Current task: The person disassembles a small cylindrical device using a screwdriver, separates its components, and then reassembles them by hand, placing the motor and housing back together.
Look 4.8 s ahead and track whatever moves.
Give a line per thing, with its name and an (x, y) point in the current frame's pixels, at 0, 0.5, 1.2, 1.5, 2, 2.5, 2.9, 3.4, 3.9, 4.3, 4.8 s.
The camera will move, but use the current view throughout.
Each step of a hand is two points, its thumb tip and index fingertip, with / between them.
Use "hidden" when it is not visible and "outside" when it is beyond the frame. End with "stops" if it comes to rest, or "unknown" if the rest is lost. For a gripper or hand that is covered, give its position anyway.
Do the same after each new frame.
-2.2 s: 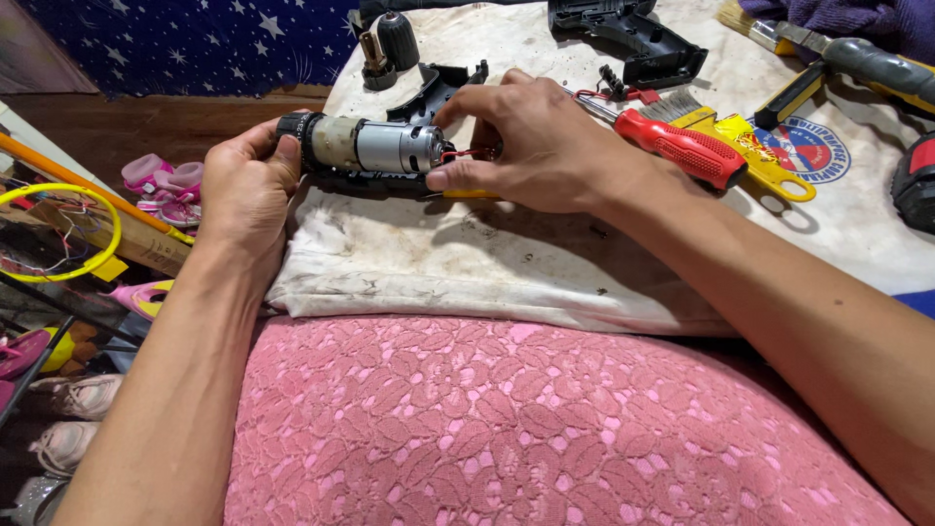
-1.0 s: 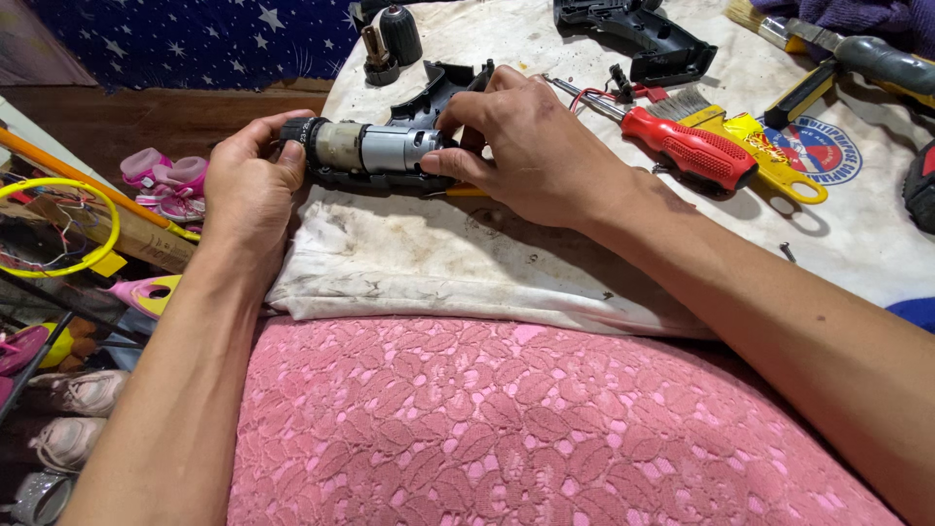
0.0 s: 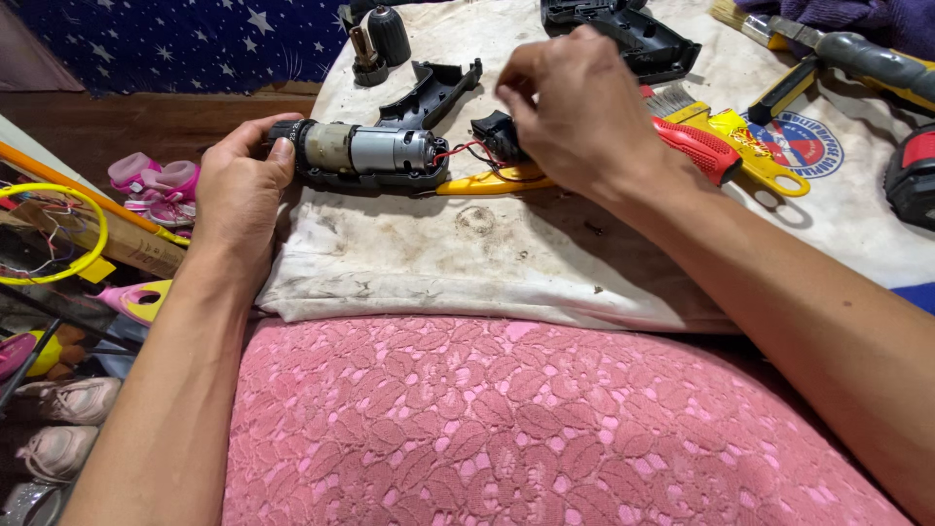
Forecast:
cylindrical drill motor and gearbox assembly: (352, 148) (354, 148) (369, 141) (369, 141) (369, 141) (369, 141) (369, 141) (369, 141) (369, 141) (367, 133) (365, 125)
small red plastic slider switch: (673, 193) (673, 193) (673, 193) (673, 193) (683, 201) (613, 118) (432, 116) (369, 127) (367, 151) (367, 124) (376, 105)
left hand: (295, 142)/(304, 118) (295, 138)/(297, 105) (542, 132)/(559, 110) (668, 175)/(665, 147) (677, 215)/(671, 175) (614, 142)/(602, 107) (441, 142)/(435, 116) (380, 149)/(376, 133) (368, 164)/(352, 144) (377, 147)/(350, 144) (360, 152)/(355, 126)
right hand: (505, 86)/(505, 92) (565, 79)/(572, 81) (637, 39)/(636, 32) (674, 48)/(671, 38) (674, 75)/(669, 65) (625, 56)/(614, 53) (455, 122)/(454, 113) (392, 129)/(393, 132) (378, 147)/(374, 141) (376, 134)/(371, 125) (376, 124)/(377, 98)

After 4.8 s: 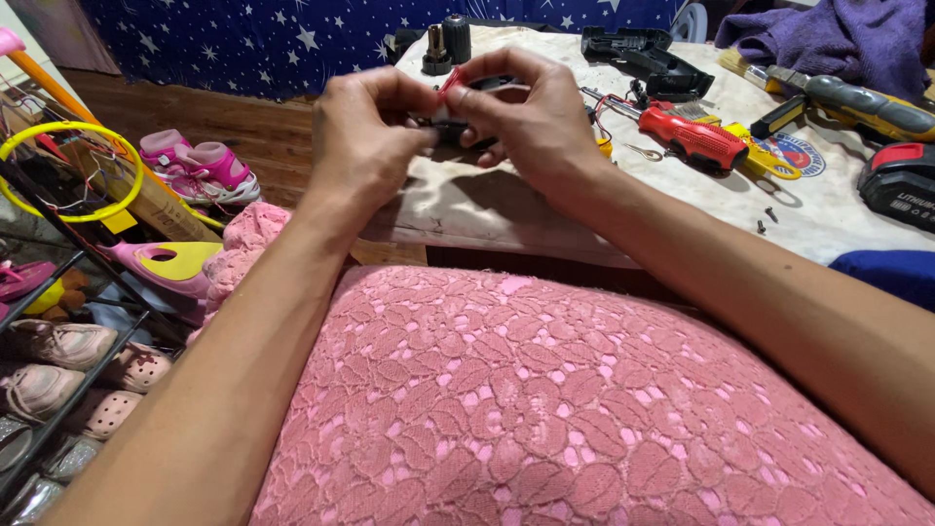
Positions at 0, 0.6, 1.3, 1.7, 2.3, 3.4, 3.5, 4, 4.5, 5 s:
cylindrical drill motor and gearbox assembly: (430, 106) (425, 104) (426, 107) (427, 108) (430, 111) (454, 109) stops
small red plastic slider switch: (451, 85) (458, 100) (553, 61) (550, 106) (540, 113) (478, 111) (469, 116) (460, 130) (475, 97) (468, 114)
left hand: (427, 123)/(428, 100) (382, 97)/(372, 76) (417, 144)/(400, 82) (424, 149)/(404, 87) (429, 150)/(399, 91) (425, 130)/(404, 89) (422, 127)/(404, 91) (444, 144)/(430, 117) (423, 120)/(409, 86) (422, 111)/(413, 91)
right hand: (453, 94)/(454, 79) (460, 114)/(456, 95) (546, 74)/(552, 64) (549, 116)/(563, 112) (541, 119)/(550, 107) (498, 110)/(493, 98) (489, 117)/(485, 103) (480, 128)/(479, 118) (490, 104)/(496, 92) (486, 115)/(487, 102)

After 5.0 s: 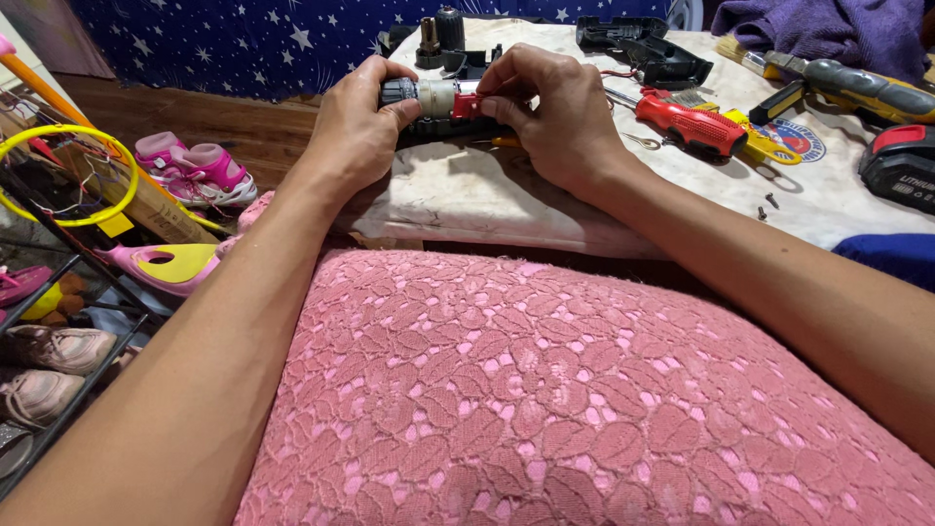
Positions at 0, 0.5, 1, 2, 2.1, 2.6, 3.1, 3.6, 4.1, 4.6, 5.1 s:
cylindrical drill motor and gearbox assembly: (449, 98) (449, 97) (452, 90) (453, 94) (453, 92) (454, 92) (456, 98) (457, 94) (463, 101) (470, 95) (488, 99)
small red plastic slider switch: (466, 105) (461, 111) (462, 110) (463, 114) (463, 113) (461, 112) (462, 118) (465, 111) (471, 116) (483, 108) (503, 106)
left hand: (419, 104)/(409, 84) (416, 90)/(401, 72) (421, 107)/(404, 69) (419, 107)/(406, 68) (420, 106)/(406, 67) (423, 108)/(408, 68) (447, 127)/(418, 78) (451, 124)/(422, 80) (449, 124)/(423, 82) (456, 109)/(432, 88) (474, 121)/(440, 93)
right hand: (484, 105)/(485, 93) (482, 108)/(482, 94) (482, 109)/(482, 95) (483, 109)/(479, 98) (483, 109)/(479, 98) (479, 108)/(476, 95) (478, 109)/(486, 100) (481, 107)/(489, 102) (459, 133)/(481, 125) (471, 119)/(489, 117) (488, 118)/(504, 118)

